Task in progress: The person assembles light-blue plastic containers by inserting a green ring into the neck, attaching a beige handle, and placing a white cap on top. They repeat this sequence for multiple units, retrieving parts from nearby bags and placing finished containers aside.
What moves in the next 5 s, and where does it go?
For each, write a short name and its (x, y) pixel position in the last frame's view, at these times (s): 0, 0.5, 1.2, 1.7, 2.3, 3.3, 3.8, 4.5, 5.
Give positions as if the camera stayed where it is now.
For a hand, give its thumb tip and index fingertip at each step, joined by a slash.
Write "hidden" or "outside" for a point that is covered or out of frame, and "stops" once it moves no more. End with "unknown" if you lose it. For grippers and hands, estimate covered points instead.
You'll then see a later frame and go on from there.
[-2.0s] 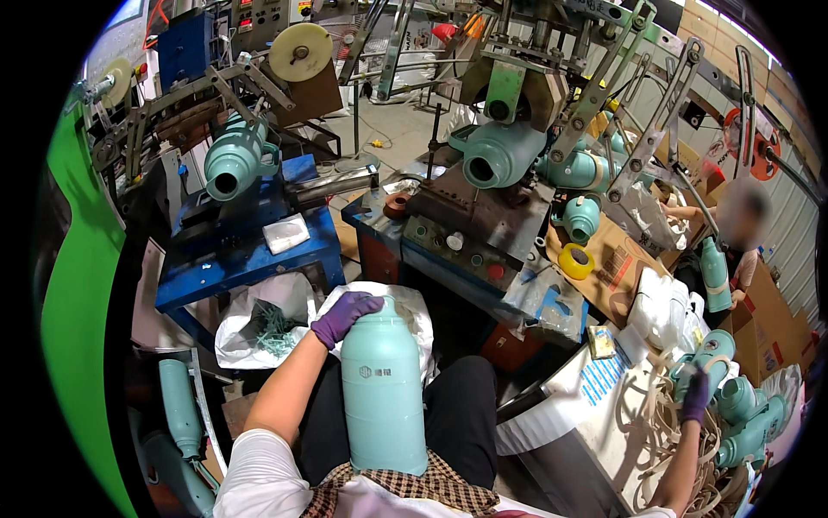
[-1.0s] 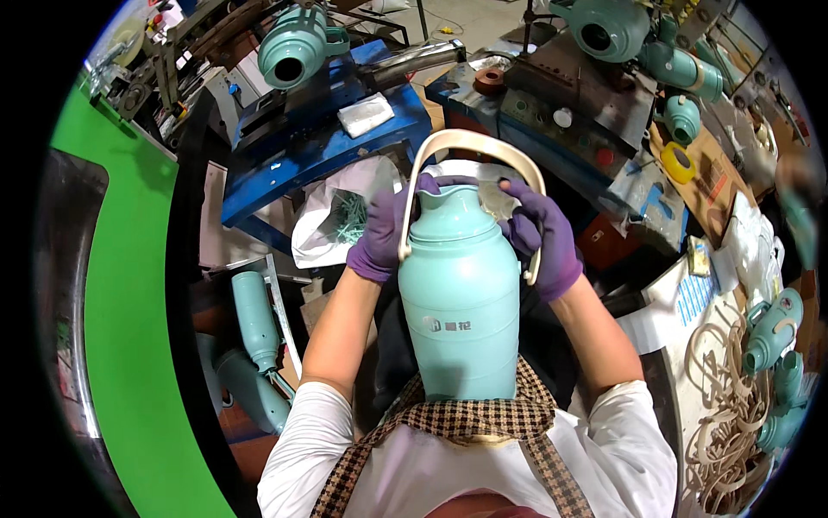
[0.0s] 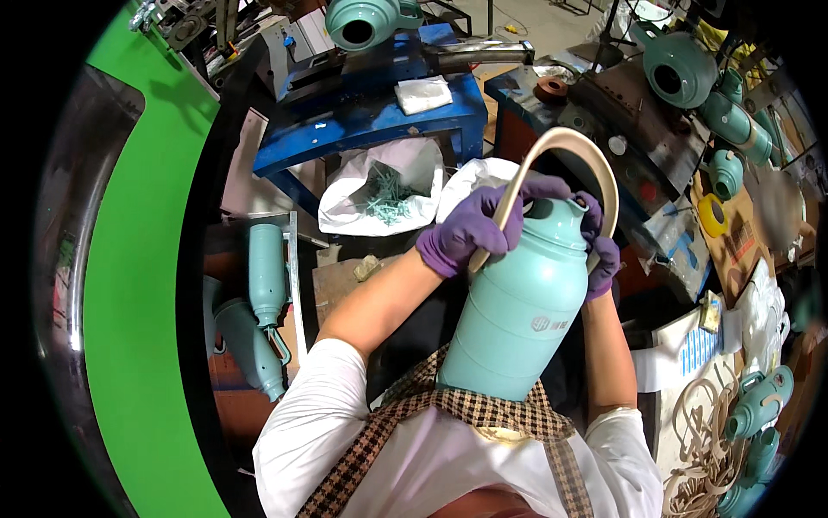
light-blue thermos shell: (520, 300) (571, 303) hidden hidden (774, 352) stops
light-blue thermos shell: (267, 272) (267, 272) (267, 272) (260, 263) (323, 288) (357, 197) (346, 256) (344, 264) (387, 245)
beige curved handle: (563, 137) (576, 391) hidden hidden hidden hidden hidden hidden hidden
white plastic ring: hidden hidden hidden hidden hidden hidden (463, 249) (415, 277) hidden
left hand: (506, 241)/(512, 239) (532, 334)/(559, 317) (300, 321)/(288, 318) (271, 296)/(266, 309) (406, 302)/(378, 256) (387, 242)/(336, 190) (400, 291)/(356, 237) (432, 302)/(386, 220) (451, 293)/(446, 245)
right hand: (608, 235)/(577, 194) (650, 268)/(637, 244) (769, 324)/(768, 313) (703, 272)/(705, 260) (405, 325)/(395, 293) (506, 245)/(502, 239) (481, 253)/(475, 237) (428, 294)/(418, 281) (457, 334)/(439, 314)

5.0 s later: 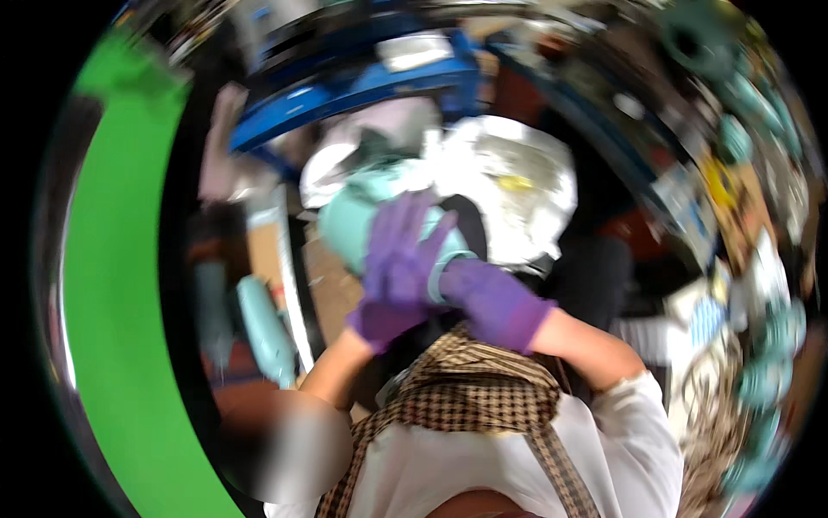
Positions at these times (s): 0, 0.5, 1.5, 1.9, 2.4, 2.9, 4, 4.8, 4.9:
light-blue thermos shell: (699, 39) (699, 39) (699, 39) (699, 39) (699, 39) (699, 39) (712, 38) (574, 326) (575, 320)
light-blue thermos shell: outside outside outside outside outside (536, 311) (439, 142) (696, 28) (698, 31)
light-blue thermos shell: (382, 233) (641, 266) (638, 269) (527, 235) (196, 153) outside outside stops
small blue sticker: hidden hidden (660, 233) (588, 175) hidden hidden hidden hidden hidden
left hand: (457, 271)/(447, 219) (516, 364)/(547, 379) (528, 351)/(554, 373) (438, 308)/(408, 251) (215, 258)/(191, 253) (354, 6)/outside (274, 172)/(284, 155) (682, 50)/(662, 12) (678, 48)/(659, 9)
right hand: (466, 316)/(444, 296) (693, 329)/(700, 324) (659, 238)/(676, 221) (621, 179)/(625, 158) (386, 47)/(382, 29) (610, 330)/(631, 308) (678, 64)/(694, 42) (623, 361)/(625, 328) (620, 356)/(624, 322)

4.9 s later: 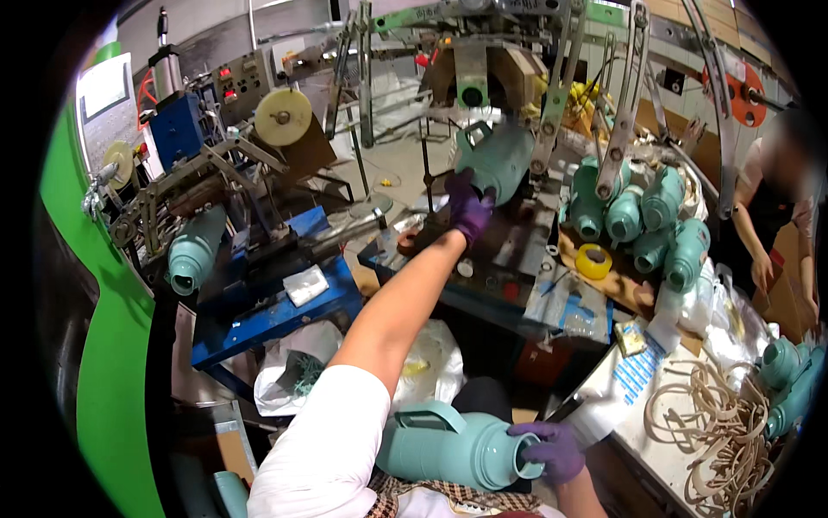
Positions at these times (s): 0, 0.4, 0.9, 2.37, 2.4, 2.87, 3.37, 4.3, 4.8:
light-blue thermos shell: (455, 448) (469, 440) (381, 411) (364, 425) (365, 427) (366, 436) (560, 389) hidden hidden
light-blue thermos shell: (221, 491) (221, 491) (221, 491) (221, 491) (221, 491) (221, 491) (221, 491) outside (228, 495)
beige curved handle: hidden hidden hidden (344, 302) (343, 307) (359, 325) (543, 387) hidden hidden
left hand: (487, 191)/(461, 168) (501, 405)/(530, 344) (364, 342)/(380, 333) (316, 332)/(359, 316) (315, 336)/(361, 317) (391, 407)/(394, 370) (371, 431)/(397, 433) outside (230, 509)/(220, 513)
right hand: (522, 457)/(510, 432) (502, 422)/(488, 389) (674, 389)/(676, 377) (427, 350)/(421, 332) (432, 348)/(423, 327) (468, 330)/(417, 333) (654, 364)/(640, 347) (628, 301)/(636, 287) (511, 360)/(509, 346)

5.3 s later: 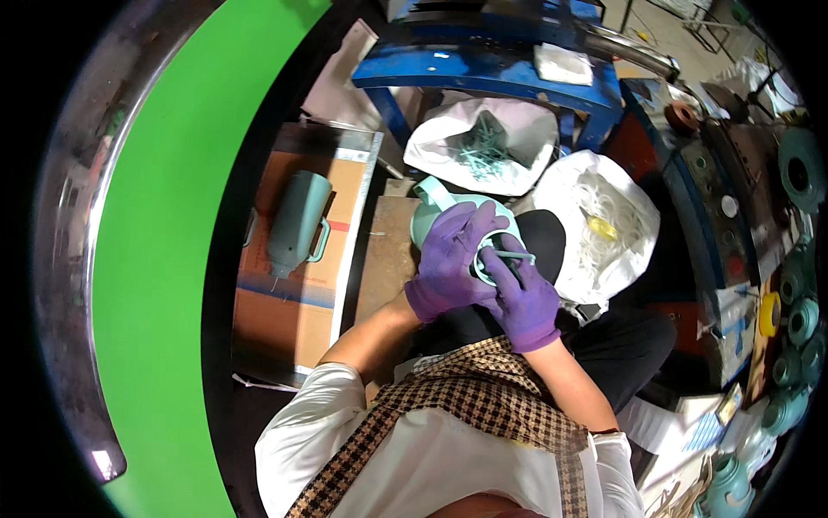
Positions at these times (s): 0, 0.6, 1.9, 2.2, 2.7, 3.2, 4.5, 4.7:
light-blue thermos shell: (453, 227) (479, 210) (462, 205) (456, 195) (479, 188) (479, 137) (451, 218) (404, 218)
yellow trimming knife: (602, 228) (602, 228) hidden (611, 228) (622, 242) (632, 254) (615, 228) (615, 228)
light-blue plastic sprue: (510, 256) hidden (482, 231) (500, 229) hidden hidden hidden hidden
left hand: (512, 273)/(500, 218) (526, 279)/(544, 248) (496, 244)/(490, 202) (512, 246)/(509, 179) (556, 273)/(594, 244) (478, 176)/(420, 105) (511, 273)/(519, 210) (530, 272)/(559, 219)
right hand: (477, 294)/(486, 250) (495, 297)/(502, 281) (601, 232)/(599, 214) (601, 240)/(604, 212) (565, 272)/(568, 262) (627, 259)/(635, 215) (509, 278)/(501, 261) (534, 276)/(524, 257)

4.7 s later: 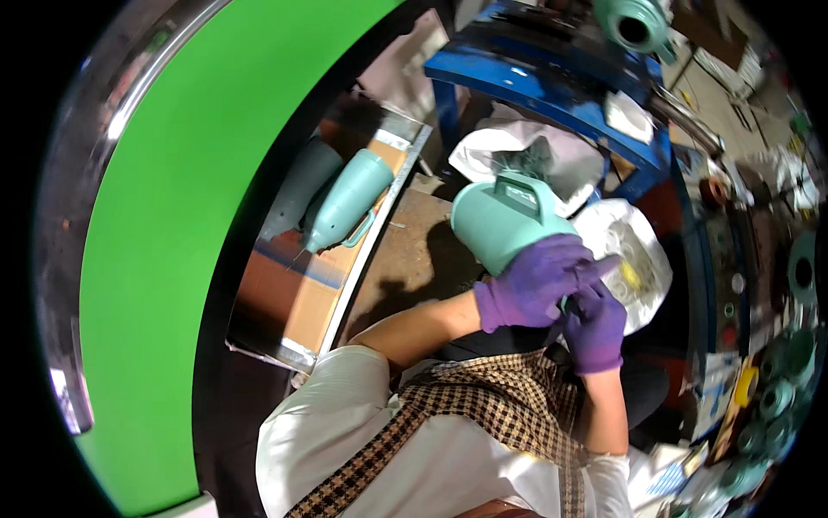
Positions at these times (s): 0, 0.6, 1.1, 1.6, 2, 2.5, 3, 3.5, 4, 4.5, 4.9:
light-blue thermos shell: (634, 21) (634, 21) (634, 21) (634, 21) (634, 21) (634, 21) (634, 21) (634, 21) (634, 21) (644, 11) (657, 289)
light-blue thermos shell: (511, 231) (551, 219) (581, 281) (581, 288) (595, 294) (609, 296) (598, 344) (659, 413) (650, 268) (476, 186) (552, 46)
small blue sticker: hidden hidden hidden hidden (673, 320) (638, 259) (673, 348) (678, 329) (686, 297) hidden hidden
small beige scrap block: hidden hidden hidden hidden (465, 218) (465, 218) (465, 218) (467, 225) (492, 209) hidden hidden
left hand: (570, 302)/(614, 261) (549, 293)/(580, 262) (508, 369)/(519, 408) (492, 379)/(510, 394) (501, 396)/(514, 401) (503, 392)/(522, 396) (451, 246)/(449, 211) (462, 239)/(463, 217) (523, 306)/(537, 229) (419, 274)/(435, 242) (502, 134)/(488, 94)
right hand: (570, 305)/(565, 286) (580, 327)/(575, 306) (650, 417)/(660, 413) (642, 487)/(642, 490) (679, 332)/(678, 327) (639, 257)/(658, 241) (694, 340)/(687, 329) (707, 404)/(706, 398) (714, 312)/(710, 310) (629, 58)/(634, 53) (654, 372)/(677, 369)

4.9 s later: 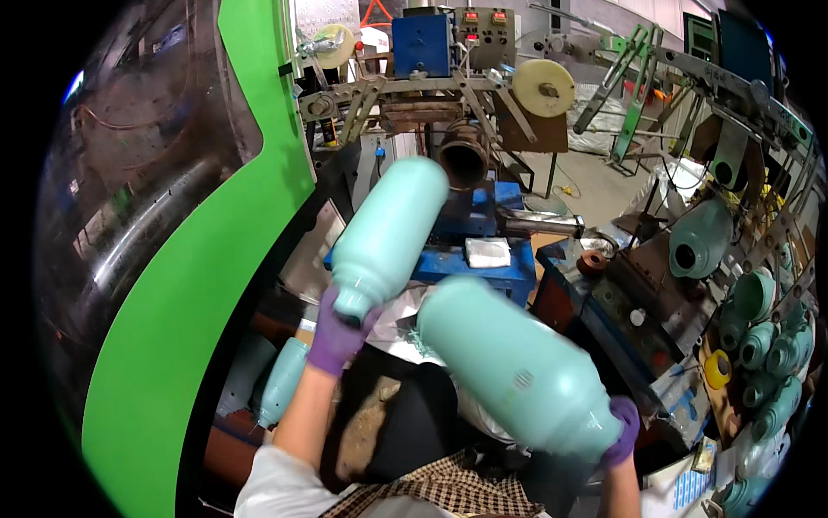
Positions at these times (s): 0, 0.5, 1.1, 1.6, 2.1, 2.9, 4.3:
light-blue thermos shell: (699, 240) (699, 240) (699, 240) (699, 240) (699, 240) (710, 239) (568, 469)
light-blue thermos shell: (517, 372) (524, 454) (532, 448) (528, 451) (529, 437) (480, 362) (698, 246)
light-blue thermos shell: (388, 236) (451, 159) (458, 192) (462, 156) (470, 157) (480, 178) (480, 178)
left hand: (375, 309)/(360, 282) (435, 168)/(459, 179) (446, 252)/(430, 201) (460, 190)/(451, 145) (489, 220)/(502, 165) (378, 350)/(381, 329) (671, 366)/(696, 333)
right hand: (571, 430)/(590, 416) (561, 493)/(589, 476) (563, 485)/(589, 465) (559, 494)/(584, 471) (561, 471)/(580, 444) (686, 271)/(708, 250) (600, 467)/(607, 428)

